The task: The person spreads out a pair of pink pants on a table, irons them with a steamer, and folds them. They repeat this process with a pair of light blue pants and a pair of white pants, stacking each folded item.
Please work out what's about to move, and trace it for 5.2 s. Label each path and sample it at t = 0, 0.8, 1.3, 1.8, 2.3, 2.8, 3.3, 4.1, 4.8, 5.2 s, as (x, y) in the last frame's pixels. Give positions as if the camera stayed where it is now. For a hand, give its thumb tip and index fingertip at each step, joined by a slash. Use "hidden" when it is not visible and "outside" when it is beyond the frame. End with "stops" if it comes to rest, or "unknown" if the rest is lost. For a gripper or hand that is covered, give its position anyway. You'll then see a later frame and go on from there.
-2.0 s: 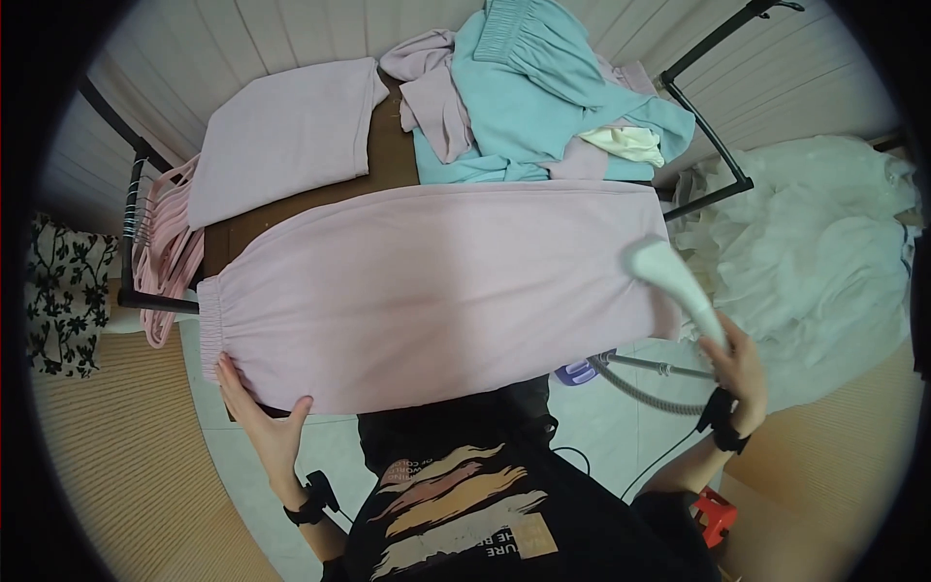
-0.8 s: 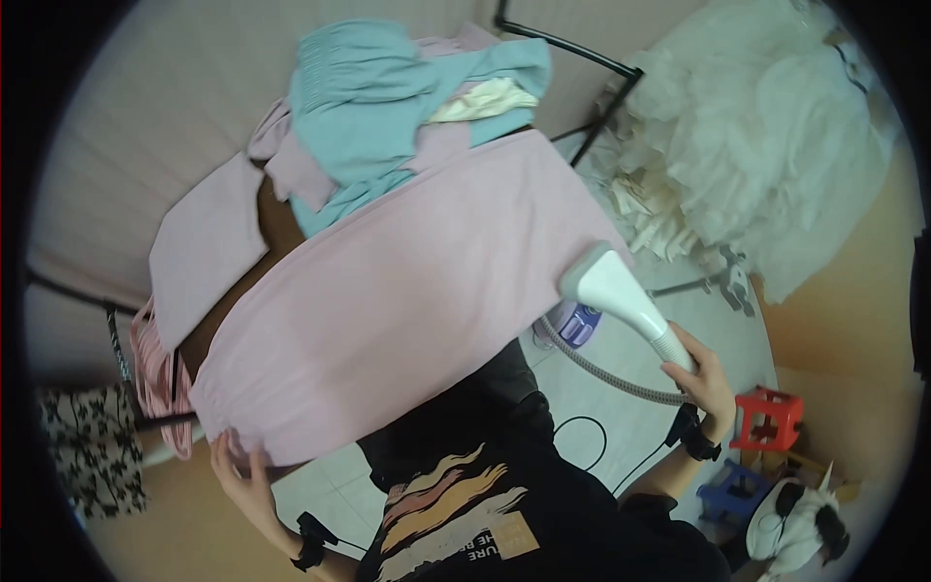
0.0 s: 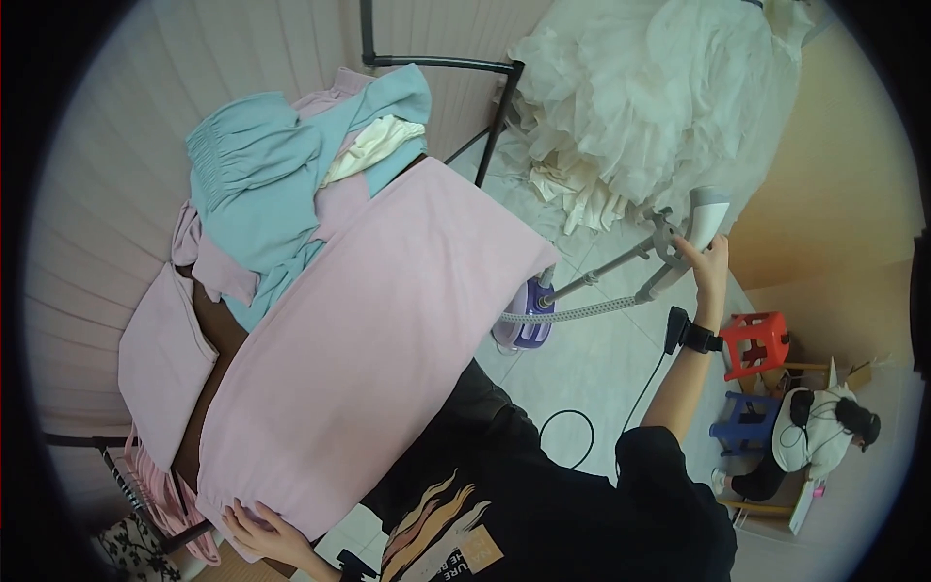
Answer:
pink pants: (356, 354) (356, 354) (355, 381) (362, 398) (346, 430) (339, 358) (395, 346) (362, 299) (337, 343) (340, 344)
white garment steamer head: (704, 226) hidden hidden (688, 240) stops
left hand: (253, 506)/(233, 503) (252, 539)/(243, 547) (240, 530)/(231, 525) outside outside (363, 489)/(317, 409) (361, 420)/(344, 377) (327, 490)/(311, 487) (320, 489)/(314, 502) (320, 492)/(315, 505)
right hand: (677, 238)/(695, 233) (419, 296)/(411, 244) (408, 300)/(395, 252) (416, 300)/(406, 252) (427, 271)/(423, 223) (498, 237)/(459, 245) (501, 240)/(516, 220) (278, 183)/(219, 143) (465, 387)/(453, 387) (476, 395)/(446, 394)

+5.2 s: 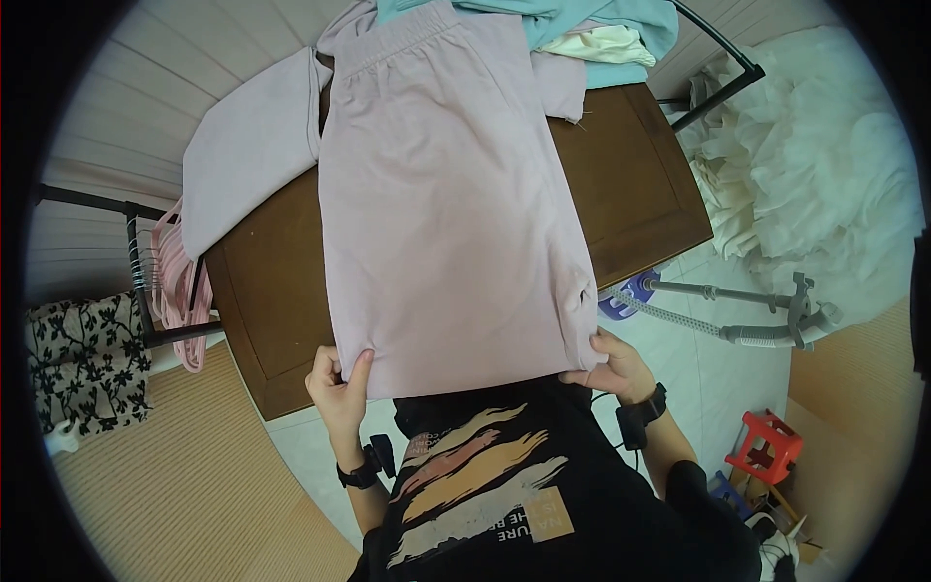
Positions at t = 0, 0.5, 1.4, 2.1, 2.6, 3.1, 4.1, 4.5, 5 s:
pink pants: (448, 211) (455, 217) (454, 215) (452, 221) (457, 220) (468, 238) (483, 252) (471, 254) (476, 278)
left hand: (363, 353)/(348, 364) (362, 350)/(348, 361) (363, 348)/(346, 364) (390, 410)/(387, 379) (368, 396)/(376, 369) (360, 413)/(361, 389) (298, 212)/(301, 217) (328, 356)/(333, 352) (384, 407)/(378, 416)
right hand: (592, 338)/(559, 319) (596, 344)/(578, 337) (645, 288)/(633, 292) (582, 327)/(593, 303) (578, 359)/(577, 340) (607, 399)/(611, 379) (648, 153)/(627, 150) (628, 291)/(620, 303) (585, 334)/(583, 350)

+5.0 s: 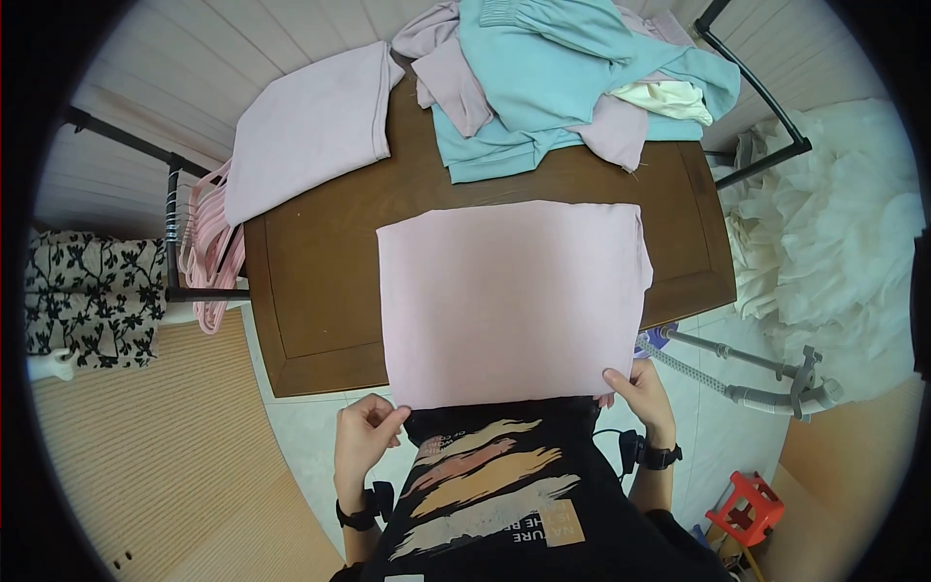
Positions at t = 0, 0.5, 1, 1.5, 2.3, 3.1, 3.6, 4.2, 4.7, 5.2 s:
pink pants: (512, 303) (489, 368) (225, 67) (291, 121) (295, 117) (308, 125) stops
light blue pants: (550, 58) (550, 58) (550, 58) (550, 58) (550, 58) (550, 58) (550, 58) (524, 8) (491, 200) (478, 214)
left hand: (400, 408)/(392, 415) (377, 461)/(375, 455) (93, 185)/(109, 154) (220, 189)/(234, 199) (314, 143)/(289, 120) (311, 138)/(288, 116) (411, 349)/(415, 348) (388, 335)/(415, 305) (416, 348)/(404, 294) (397, 375)/(376, 366)
right hand: (603, 374)/(598, 388) (632, 417)/(628, 390) outside (341, 131)/(355, 145) (333, 162)/(320, 124) (381, 225)/(367, 174) (524, 220)/(482, 168) (580, 40)/(548, 3) (499, 396)/(465, 379) (454, 352)/(415, 309)

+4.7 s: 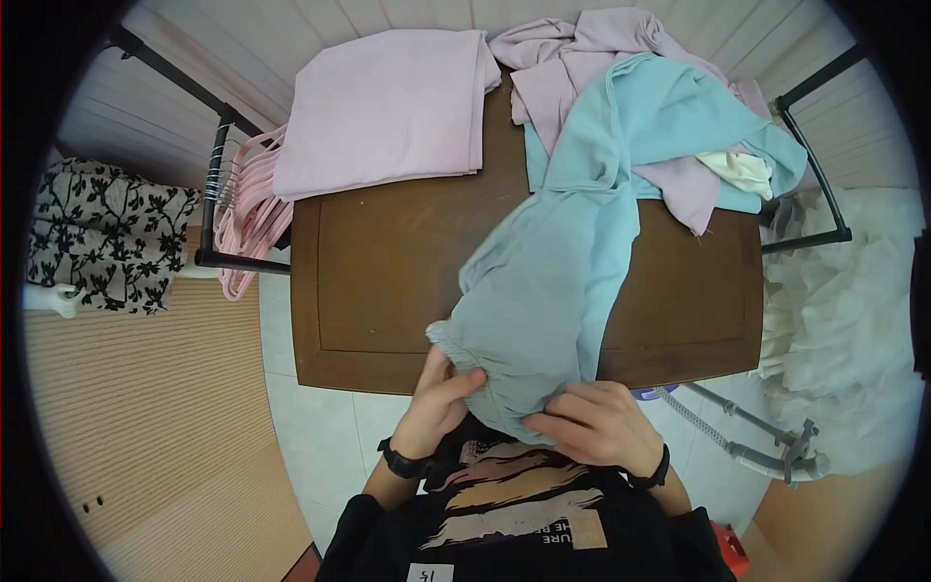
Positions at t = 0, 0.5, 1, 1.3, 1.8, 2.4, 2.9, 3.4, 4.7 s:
light blue pants: (575, 240) (555, 249) (550, 235) (561, 224) (531, 232) (530, 240) (493, 367) (499, 452) (602, 315)
left hand: (480, 374)/(470, 314) (449, 393)/(433, 384) (426, 381)/(405, 360) (436, 376)/(413, 353) (385, 397)/(370, 383) (260, 414)/(249, 400) (244, 389)/(234, 378) (263, 470)/(253, 453) (381, 338)/(363, 301)
right hand: (555, 432)/(530, 415) (525, 387)/(502, 344) (462, 343)/(452, 336) (477, 319)/(452, 302) (614, 98)/(599, 81) (752, 150)/(749, 138) (711, 385)/(725, 363) (901, 372)/(905, 362) (725, 382)/(763, 351)

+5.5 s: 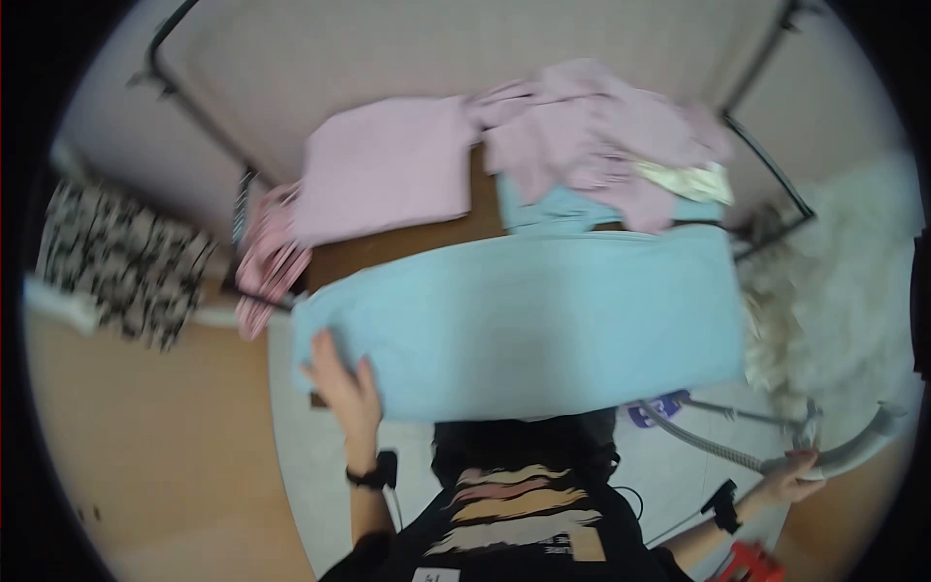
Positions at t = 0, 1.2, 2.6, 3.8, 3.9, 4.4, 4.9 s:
white garment steamer head: (855, 448) (700, 270) (762, 302) (761, 328) (756, 320) (355, 372) (748, 351)
left hand: (361, 360)/(325, 333) (358, 367)/(306, 352) (373, 393)/(305, 357) (383, 401)/(308, 357) (381, 402)/(306, 358) (382, 408)/(301, 362) (381, 405)/(307, 357)
right hand: (816, 454)/(816, 454) (735, 331)/(746, 303) (775, 358)/(790, 339) (777, 387)/(790, 363) (773, 383)/(788, 362) (417, 400)/(404, 359) (766, 413)/(779, 389)

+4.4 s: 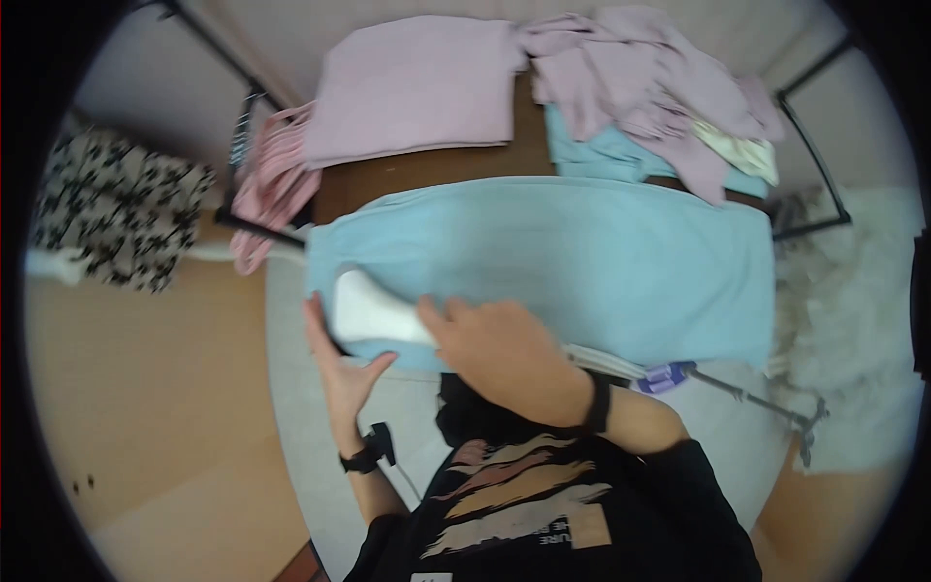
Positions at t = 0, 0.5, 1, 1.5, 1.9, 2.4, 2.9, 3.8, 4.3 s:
white garment steamer head: (381, 313) (785, 333) (465, 314) (658, 312) (799, 327) (423, 346) (777, 416) (829, 438) (833, 432)
left hand: (399, 355)/(306, 300) (397, 350)/(315, 294) (402, 369)/(310, 301) (390, 361)/(314, 297) (399, 359)/(320, 298) (380, 358)/(309, 299) (350, 351)/(337, 284) (377, 278)/(354, 246) (346, 290)/(321, 266)
right hand: (450, 349)/(439, 299) (789, 398)/(803, 377) (552, 369)/(557, 310) (692, 378)/(698, 330) (797, 388)/(810, 375) (493, 389)/(470, 336) (750, 476)/(766, 454) (810, 431)/(814, 435) (780, 350)/(822, 344)

